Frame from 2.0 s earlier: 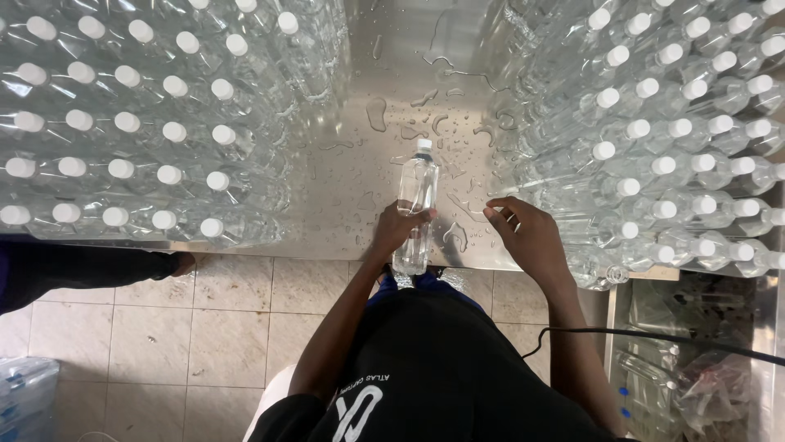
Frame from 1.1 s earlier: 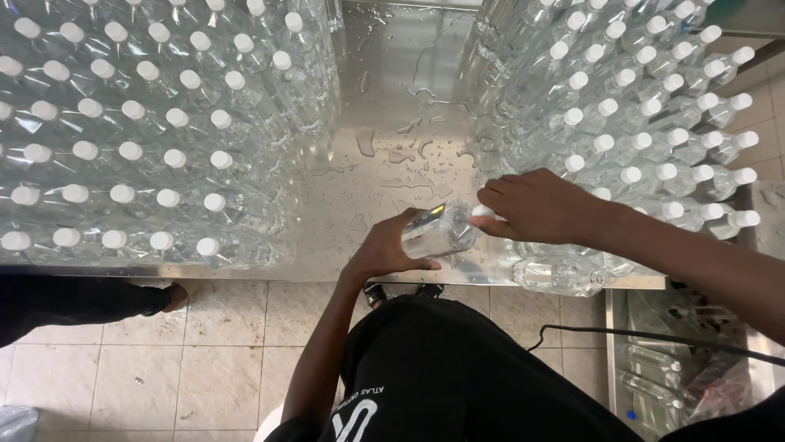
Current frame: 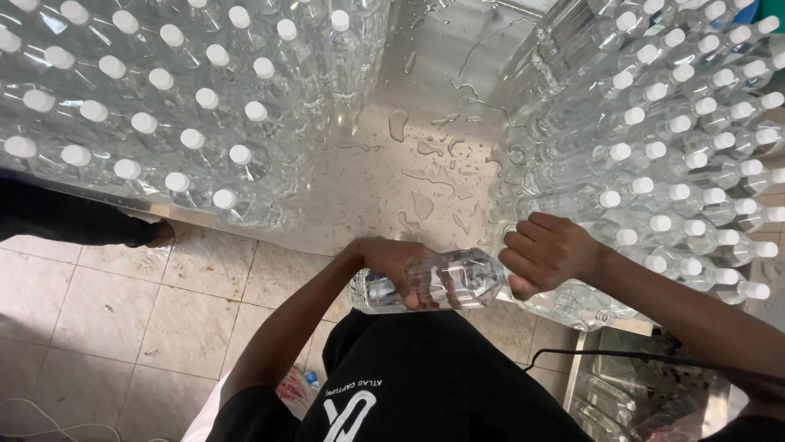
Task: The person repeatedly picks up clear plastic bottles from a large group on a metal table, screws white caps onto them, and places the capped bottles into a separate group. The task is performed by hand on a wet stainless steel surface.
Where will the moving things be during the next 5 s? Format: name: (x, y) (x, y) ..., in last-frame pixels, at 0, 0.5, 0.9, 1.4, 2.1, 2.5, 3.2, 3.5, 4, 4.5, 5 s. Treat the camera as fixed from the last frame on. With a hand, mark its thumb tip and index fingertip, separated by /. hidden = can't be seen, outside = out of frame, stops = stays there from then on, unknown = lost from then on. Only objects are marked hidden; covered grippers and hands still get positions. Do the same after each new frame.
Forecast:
clear plastic bottle with white cap: (435, 281) (418, 234) (381, 171) (327, 139) (330, 96) stops
clear plastic bottle with white cap: hidden hidden hidden hidden (565, 120) (528, 136) (466, 212) (457, 229) (441, 210) (424, 205) (442, 228)
left hand: (414, 316)/(451, 291) (411, 237)/(428, 213) (400, 187)/(376, 149) (350, 125)/(309, 121) (426, 190)/(407, 171) (468, 213)/(443, 169) (464, 254)/(467, 195) (455, 261)/(469, 213) (459, 224)/(449, 205) (446, 209)/(435, 204) (431, 252)/(459, 224)
right hand: (508, 284)/(524, 263) (479, 233)/(499, 245) (410, 139)/(415, 137) (334, 114)/(330, 93) (594, 81)/(616, 84) (547, 112)/(566, 103) (526, 188)/(512, 177) (528, 204)/(507, 191) (549, 181)/(551, 138) (536, 215)/(531, 199) (508, 201)/(507, 180)

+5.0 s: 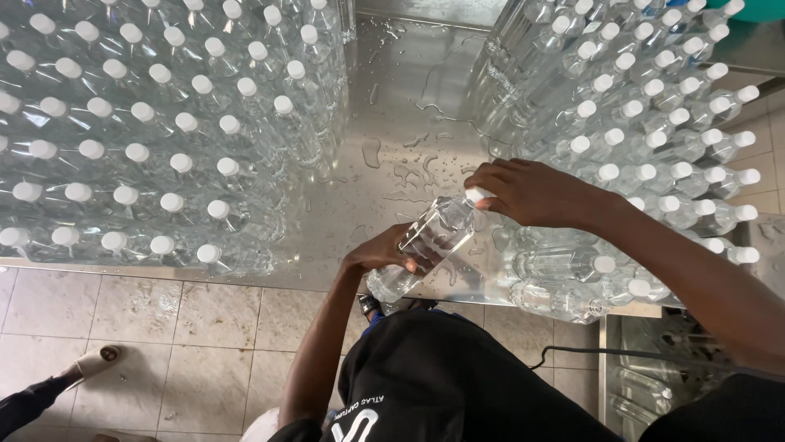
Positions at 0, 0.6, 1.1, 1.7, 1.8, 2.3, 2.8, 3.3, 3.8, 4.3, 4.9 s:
clear plastic bottle with white cap: (427, 243) (439, 248) (451, 242) (433, 263) (431, 278) (418, 258) (361, 214) (304, 175) (287, 170) stops
clear plastic bottle with white cap: (541, 163) (541, 163) (541, 163) (541, 163) (541, 163) hidden hidden hidden (540, 176) (515, 179) (451, 228)
left hand: (415, 269)/(441, 237) (447, 278)/(442, 231) (448, 281)/(438, 224) (429, 290)/(440, 251) (414, 311)/(441, 273) (424, 283)/(399, 241) (366, 228)/(336, 196) (314, 189)/(314, 187) (410, 219)/(402, 202) (455, 242)/(445, 216) (456, 266)/(447, 195)
right hand: (478, 208)/(475, 189) (491, 188)/(520, 216) (502, 223)/(506, 191) (491, 247)/(495, 209) (494, 273)/(492, 231) (460, 209)/(483, 213) (367, 173)/(372, 173) (292, 155)/(282, 126) (569, 161)/(587, 149) (523, 155)/(542, 145) (487, 223)/(490, 197)

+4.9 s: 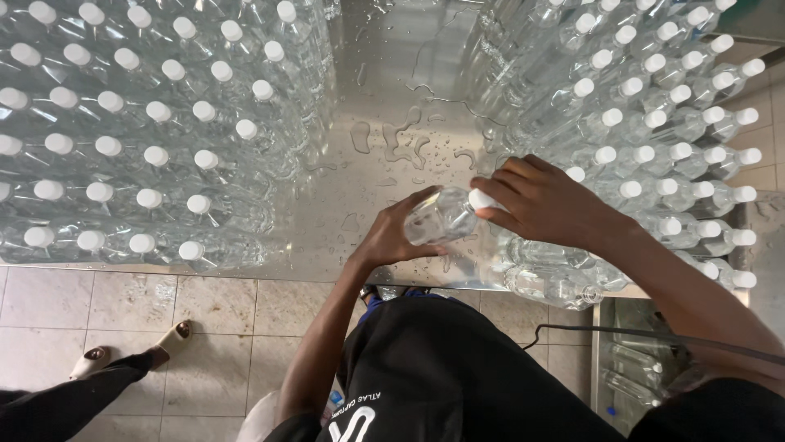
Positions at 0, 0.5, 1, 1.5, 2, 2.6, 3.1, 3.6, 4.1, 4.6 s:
clear plastic bottle with white cap: (439, 219) (419, 233) (416, 233) (412, 238) (391, 273) (341, 231) (282, 212) (275, 192) stops
clear plastic bottle with white cap: (540, 194) (540, 194) (540, 194) (540, 194) (540, 194) (540, 194) (540, 194) (540, 194) (557, 194) (576, 191)
left hand: (446, 257)/(436, 183) (441, 254)/(432, 197) (428, 264)/(417, 197) (425, 268)/(418, 201) (391, 307)/(417, 246) (356, 233)/(355, 201) (308, 220)/(278, 226) (313, 228)/(305, 228) (470, 242)/(463, 217) (557, 206)/(545, 157)
right hand: (476, 214)/(479, 186) (480, 189)/(511, 223) (475, 223)/(473, 192) (468, 200)/(494, 232) (447, 245)/(469, 237) (384, 200)/(397, 212) (248, 196)/(252, 177) (398, 223)/(417, 201) (561, 172)/(575, 168) (564, 180)/(552, 182)

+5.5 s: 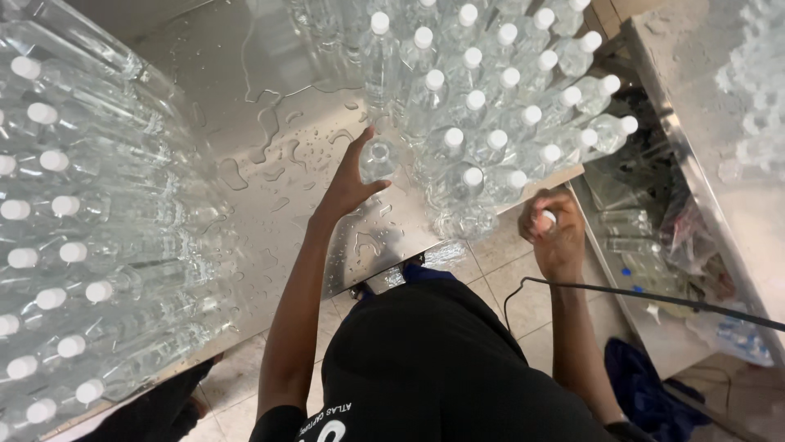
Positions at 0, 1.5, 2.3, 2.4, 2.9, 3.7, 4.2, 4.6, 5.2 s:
clear plastic bottle with white cap: (375, 166) (371, 180) (371, 181) (371, 180) (369, 181) (369, 180) (369, 180) (368, 180) (378, 178)
uncapped clear plastic bottle: (464, 221) (445, 238) (443, 236) (441, 234) (435, 231) (435, 242) (434, 243) (429, 242) (432, 228)
left hand: (389, 184)/(372, 128) (385, 198)/(374, 150) (386, 197)/(375, 149) (385, 197)/(374, 149) (384, 199)/(373, 151) (384, 198)/(372, 150) (382, 199)/(372, 150) (383, 199)/(372, 150) (394, 203)/(371, 152)
right hand: (527, 215)/(538, 205) (433, 260)/(470, 224) (431, 252)/(462, 218) (431, 251)/(462, 217) (429, 253)/(461, 222) (427, 258)/(459, 228) (429, 260)/(458, 231) (426, 259)/(455, 227) (415, 253)/(450, 230)

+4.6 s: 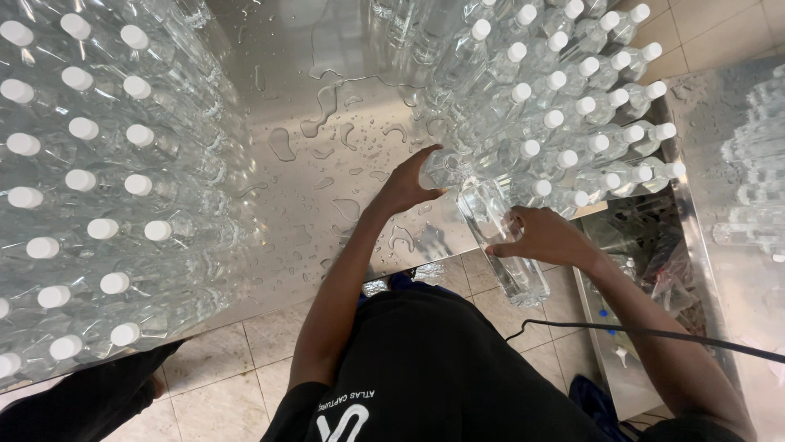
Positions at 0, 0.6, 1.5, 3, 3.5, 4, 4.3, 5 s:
clear plastic bottle with white cap: (437, 172) (437, 174) (418, 196) (408, 205) (393, 240) (382, 268) (377, 288) (301, 276)
white bottle cap: hidden hidden (464, 230) (440, 191) (440, 210) (432, 231) (422, 246) (321, 242)
uncapped clear plastic bottle: (500, 238) (479, 231) (483, 224) stops
left hand: (445, 193)/(441, 145) (446, 201)/(432, 148) (423, 219)/(414, 175) (418, 239)/(406, 183) (403, 283)/(394, 225) (382, 295)/(398, 246) (368, 307)/(391, 284) (310, 292)/(278, 262)
right hand: (490, 255)/(513, 232) (454, 252)/(486, 237) (452, 233)/(455, 217) (443, 201)/(433, 183) (437, 228)/(445, 201) (431, 252)/(437, 214) (419, 247)/(439, 234) (300, 240)/(317, 242)

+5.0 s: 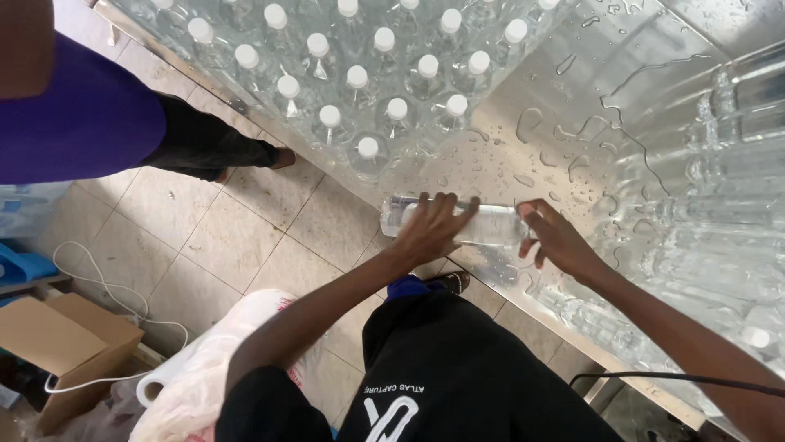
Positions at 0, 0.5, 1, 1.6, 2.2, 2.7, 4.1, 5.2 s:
clear plastic bottle with white cap: (454, 221) (418, 170) (421, 164) stops
white bottle cap: (530, 221) (421, 145) (428, 141) stops
clear plastic bottle with white cap: (721, 273) (721, 273) (719, 276) (666, 267) (593, 265) (567, 285) (409, 218) (367, 204)
left hand: (457, 239)/(472, 199) (426, 186)/(389, 177) (437, 187)/(399, 177) (611, 299)/(635, 213) (563, 298)/(595, 234) (533, 312)/(559, 262) (428, 228)/(393, 197) (403, 261)/(373, 245)
right hand: (523, 204)/(515, 216) (426, 158)/(426, 131) (771, 271)/outside (715, 282)/(727, 266) (671, 274)/(693, 307) (640, 286)/(660, 335) (418, 211)/(421, 195) outside

